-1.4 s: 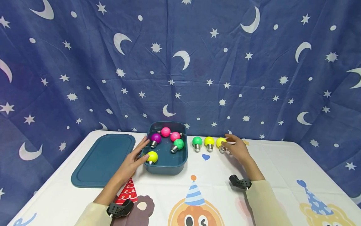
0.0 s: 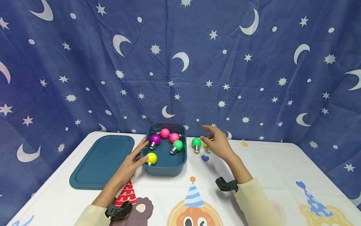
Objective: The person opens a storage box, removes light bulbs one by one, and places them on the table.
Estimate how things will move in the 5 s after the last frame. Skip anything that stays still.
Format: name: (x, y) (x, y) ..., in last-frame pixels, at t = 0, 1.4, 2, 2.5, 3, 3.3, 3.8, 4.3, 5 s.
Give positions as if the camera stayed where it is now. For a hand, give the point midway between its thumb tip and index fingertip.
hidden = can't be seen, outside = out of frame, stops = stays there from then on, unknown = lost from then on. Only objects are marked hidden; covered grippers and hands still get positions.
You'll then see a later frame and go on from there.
yellow light bulb: (151, 159) (151, 159) (151, 159) (151, 158) (153, 155) (152, 155) (152, 154) (153, 154) (162, 144)
right hand: (201, 132) (157, 146) (151, 152) (149, 154) (152, 152) (149, 152) (151, 153) (150, 153) (160, 144)

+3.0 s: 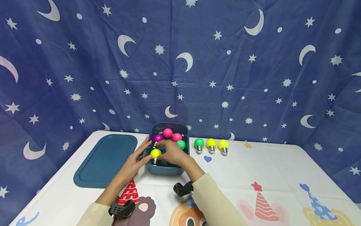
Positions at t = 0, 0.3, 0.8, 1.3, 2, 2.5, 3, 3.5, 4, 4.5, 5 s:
yellow light bulb: (156, 155) (155, 155) (155, 154) (155, 153) (165, 144) (182, 137) (208, 129) (226, 128) (238, 135) (236, 145) (235, 145)
right hand: (155, 151) (152, 152) (154, 153) (153, 153) (163, 144) (180, 137) (207, 127) (224, 126) (237, 133) (235, 142) (234, 143)

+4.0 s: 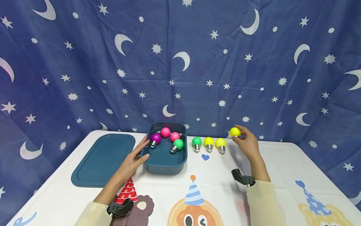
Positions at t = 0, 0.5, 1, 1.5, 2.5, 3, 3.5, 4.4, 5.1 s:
yellow light bulb: (235, 133) (233, 143) (232, 144) (232, 144) (233, 144) (233, 144) (233, 144) hidden (233, 145)
right hand: (234, 131) (232, 141) (231, 141) (232, 141) (232, 141) (233, 141) (234, 142) (218, 126) (183, 130)

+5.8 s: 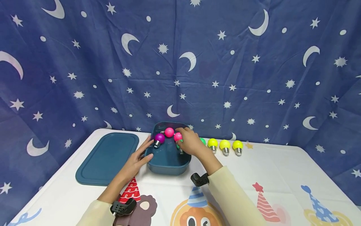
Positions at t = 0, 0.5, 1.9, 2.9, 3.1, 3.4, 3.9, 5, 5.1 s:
green light bulb: (180, 145) (176, 147) (168, 155) (182, 140) (188, 140) (197, 142) (202, 155) (201, 160) (201, 160)
right hand: (176, 136) (176, 137) (165, 154) (180, 140) (186, 139) (195, 143) (200, 154) (200, 158) (200, 158)

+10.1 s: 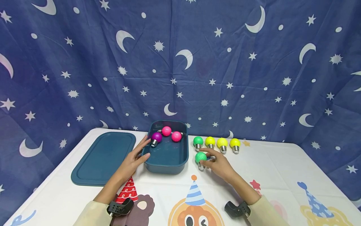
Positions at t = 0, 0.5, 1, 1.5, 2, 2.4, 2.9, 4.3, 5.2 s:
pink light bulb: (177, 136) (177, 136) (177, 136) (177, 136) (176, 136) (175, 135) (170, 138) (165, 147) (170, 138)
right hand: (199, 156) (202, 151) (195, 137) (179, 132) (172, 133) (171, 133) (171, 135) (164, 147) (169, 139)

